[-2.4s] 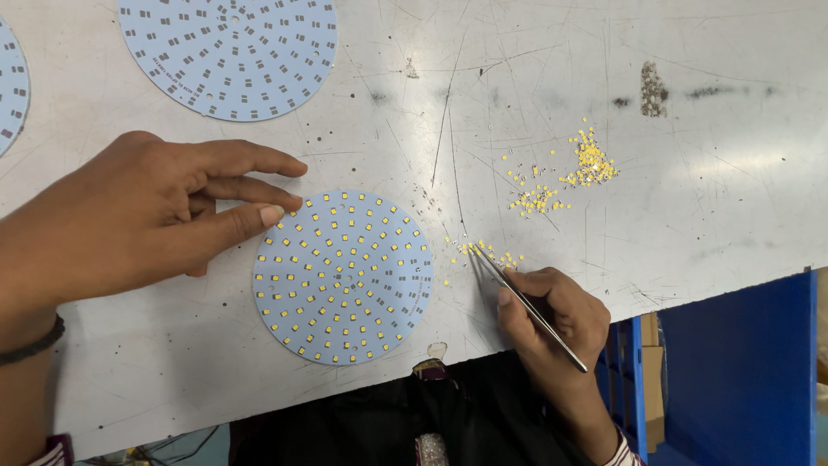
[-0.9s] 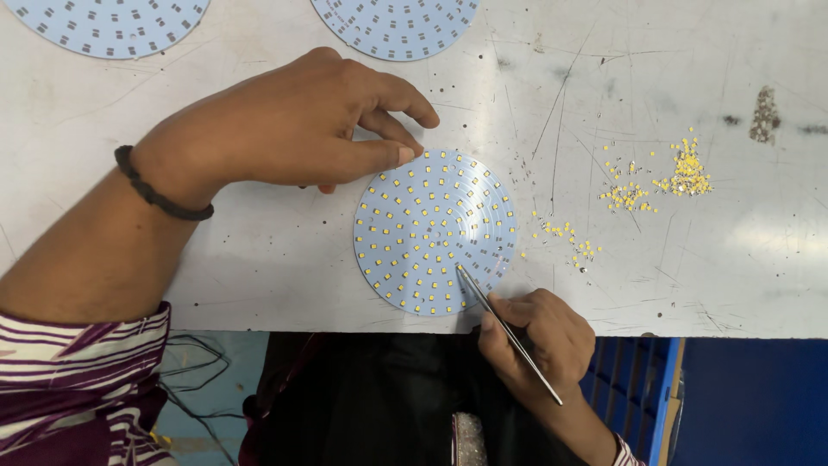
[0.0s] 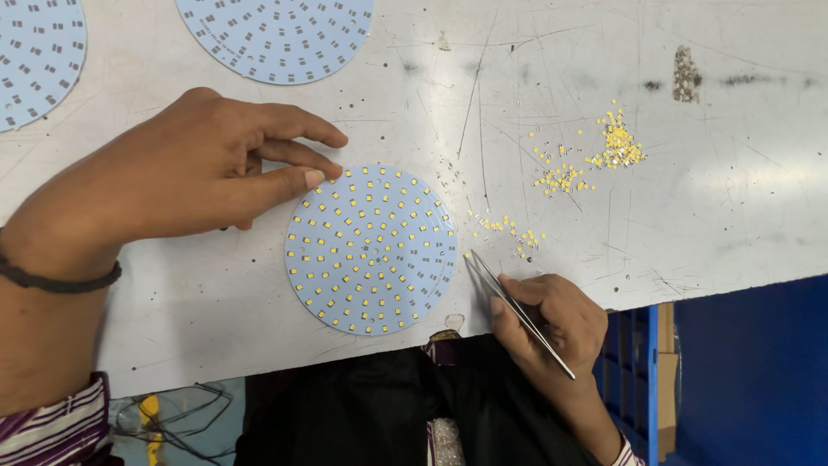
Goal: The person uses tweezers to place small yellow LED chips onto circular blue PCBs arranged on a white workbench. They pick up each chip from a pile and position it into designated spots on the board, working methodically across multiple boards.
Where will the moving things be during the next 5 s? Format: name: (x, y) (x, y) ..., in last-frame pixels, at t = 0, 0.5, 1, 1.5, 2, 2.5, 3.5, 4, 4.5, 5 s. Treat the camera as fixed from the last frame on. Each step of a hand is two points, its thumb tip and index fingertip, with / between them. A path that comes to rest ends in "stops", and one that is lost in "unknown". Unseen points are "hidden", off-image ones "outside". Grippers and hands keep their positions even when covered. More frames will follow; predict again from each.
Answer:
metal tweezers: (523, 315) (524, 316) (502, 322) (551, 315) (541, 292) (532, 299) (550, 271) (541, 269) (534, 268) (484, 363)
left hand: (317, 180)/(332, 142) (324, 180)/(338, 138) (297, 182)/(335, 141) (314, 188)/(335, 145) (311, 187)/(332, 146) (310, 185)/(332, 146) (305, 188)/(333, 148) (313, 189)/(334, 146) (318, 186)/(338, 145) (297, 182)/(328, 140)
right hand: (496, 293)/(516, 292) (499, 293)/(518, 296) (469, 312)/(480, 300) (503, 288)/(513, 276) (512, 275)/(523, 262) (499, 280)/(506, 269) (518, 250)/(526, 244) (506, 250)/(520, 243) (506, 249)/(519, 244) (454, 339)/(470, 335)

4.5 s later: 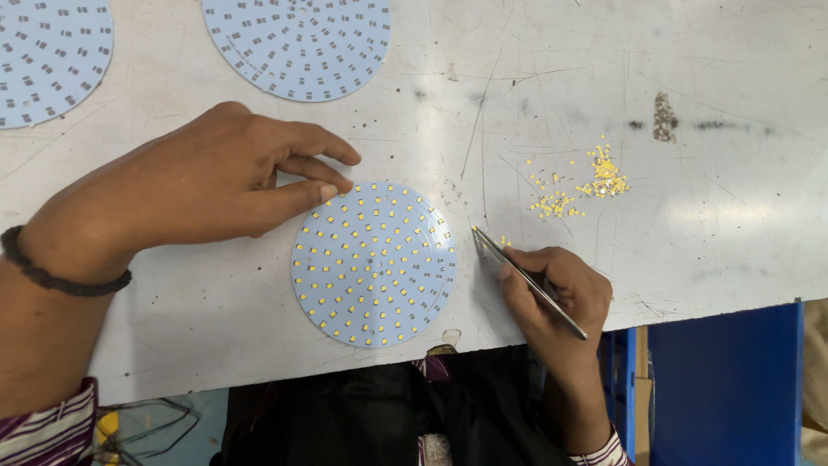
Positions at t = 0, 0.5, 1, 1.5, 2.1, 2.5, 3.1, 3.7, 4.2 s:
metal tweezers: (530, 283) (479, 374) (470, 379) (545, 311) (541, 308) (540, 309) (506, 357) (567, 297) (563, 295)
left hand: (331, 193)/(350, 156) (312, 188)/(343, 150) (320, 193)/(345, 152) (322, 192)/(334, 160) (323, 195)/(336, 157) (325, 192)/(337, 156) (310, 191)/(340, 150) (323, 191)/(335, 156) (318, 190)/(332, 159)
right hand: (504, 264)/(517, 260) (451, 350)/(466, 346) (449, 352)/(465, 351) (521, 289)/(532, 283) (515, 291)/(528, 283) (516, 291)/(527, 281) (474, 337)/(492, 333) (546, 276)/(548, 269) (537, 278)/(544, 268)

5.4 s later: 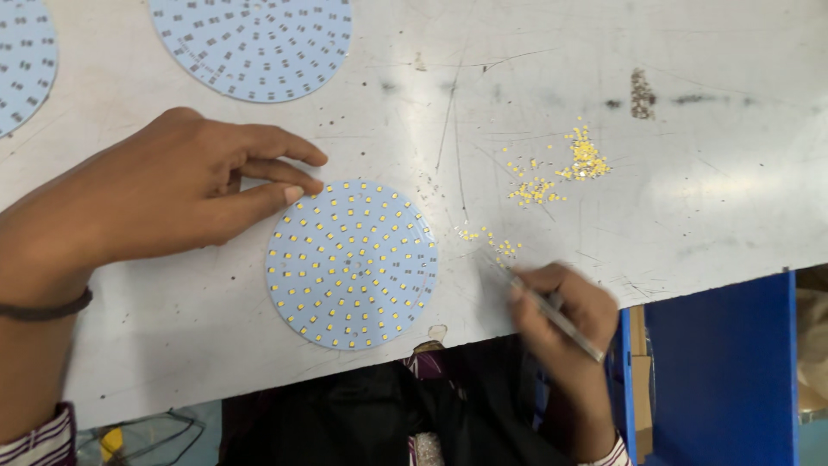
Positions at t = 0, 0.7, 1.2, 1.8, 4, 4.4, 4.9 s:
metal tweezers: (546, 307) (540, 306) (475, 368) (486, 283) (599, 163) (594, 183) (565, 214)
left hand: (296, 199)/(308, 160) (309, 197)/(332, 157) (284, 186)/(307, 150) (296, 195)/(314, 154) (278, 57)/(255, 58) (311, 96)/(267, 105) (272, 59)/(258, 81)
right hand: (513, 286)/(521, 279) (511, 287)/(519, 279) (446, 347)/(466, 346) (487, 288)/(491, 280) (583, 168)/(566, 183) (588, 171)/(570, 186) (557, 229)/(581, 206)

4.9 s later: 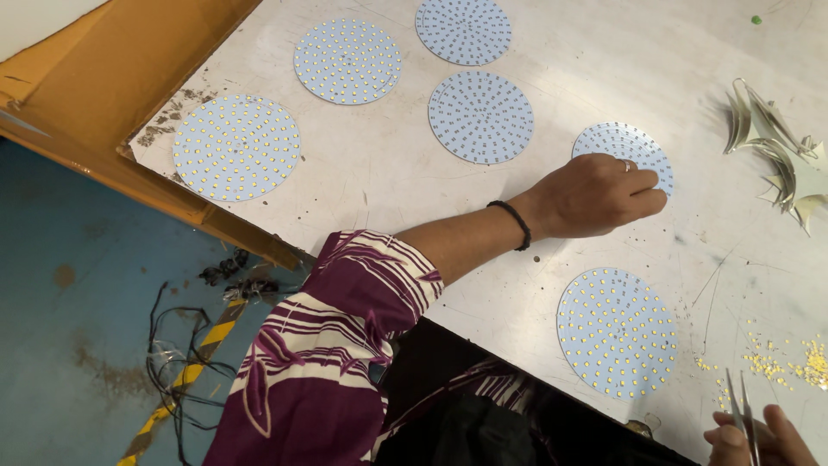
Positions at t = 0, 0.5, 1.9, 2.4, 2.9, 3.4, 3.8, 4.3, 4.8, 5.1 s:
metal tweezers: (745, 423) outside outside outside (759, 464) (782, 460) (761, 439) (757, 440) outside outside
left hand: (639, 195)/(628, 201) (641, 227)/(622, 217) (624, 239)/(615, 229) (632, 194)/(635, 145) (610, 123)/(623, 102) (603, 219)/(591, 210) (571, 225)/(555, 219) (606, 235)/(595, 225) (630, 253)/(627, 238) (683, 249)/(663, 230)
right hand: (734, 432)/(766, 426) outside/(786, 455) (690, 454)/(706, 453) unknown

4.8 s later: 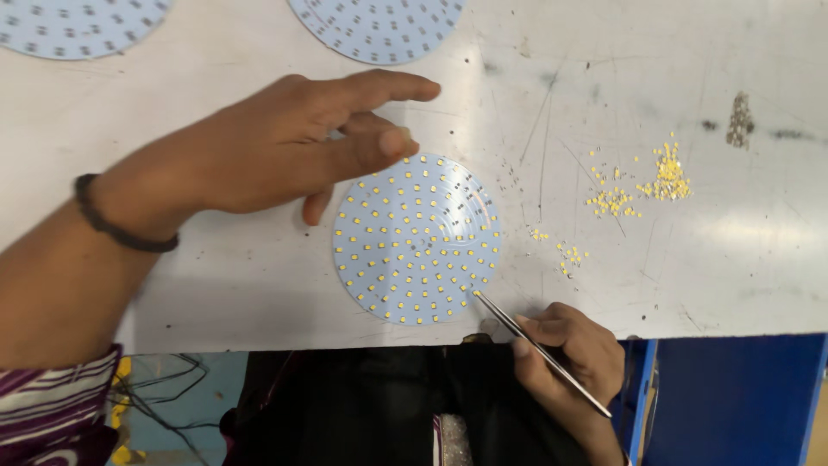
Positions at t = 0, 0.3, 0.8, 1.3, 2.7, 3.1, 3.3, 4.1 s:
metal tweezers: (543, 355) (564, 351) (600, 337) (539, 343) (621, 346) (614, 334) (617, 339) (543, 358)
round blue PCB with yellow LEDs: (418, 239) (418, 239) (423, 251) (418, 266) stops
left hand: (382, 150)/(412, 98) (420, 143)/(442, 75) (344, 118)/(390, 79) (403, 130)/(443, 74) (349, 119)/(376, 91) (361, 123)/(388, 99) (345, 127)/(375, 99) (387, 138)/(423, 100)
right hand: (515, 334)/(530, 326) (542, 331)/(543, 326) (590, 328)/(580, 334) (512, 330)/(521, 317) (600, 325)/(608, 322) (587, 315)/(601, 313) (587, 318)/(603, 318) (512, 340)/(530, 336)

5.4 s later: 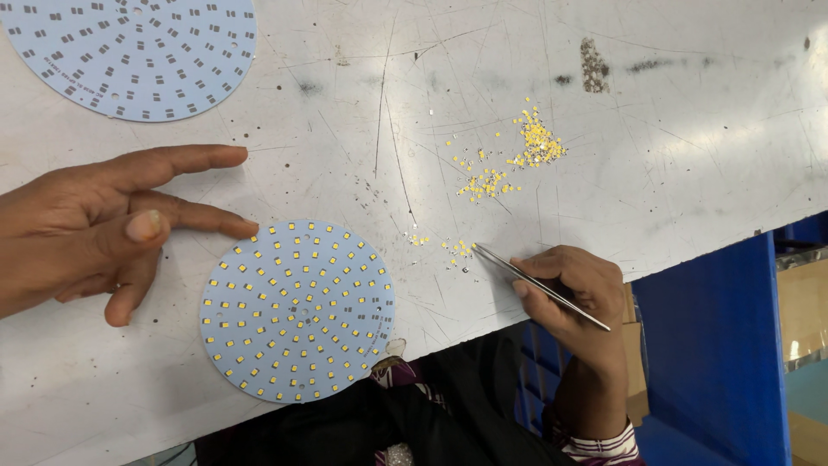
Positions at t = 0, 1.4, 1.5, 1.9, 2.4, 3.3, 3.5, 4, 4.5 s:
metal tweezers: (542, 287) (525, 287) (520, 289) (515, 293) (491, 336) (547, 274) (544, 280) (536, 283) (470, 320)
left hand: (196, 205)/(217, 162) (193, 209)/(244, 156) (193, 209)/(241, 158) (207, 212)/(246, 167) (193, 222)/(243, 151) (212, 215)/(235, 160) (214, 210)/(230, 165) (201, 224)/(243, 164) (183, 238)/(252, 157)
right hand: (514, 280)/(524, 271) (500, 274)/(508, 269) (492, 277)/(505, 272) (486, 282)/(500, 277) (462, 333)/(473, 317) (523, 259)/(528, 251) (517, 268)/(527, 264) (506, 277)/(518, 272) (437, 329)/(442, 312)

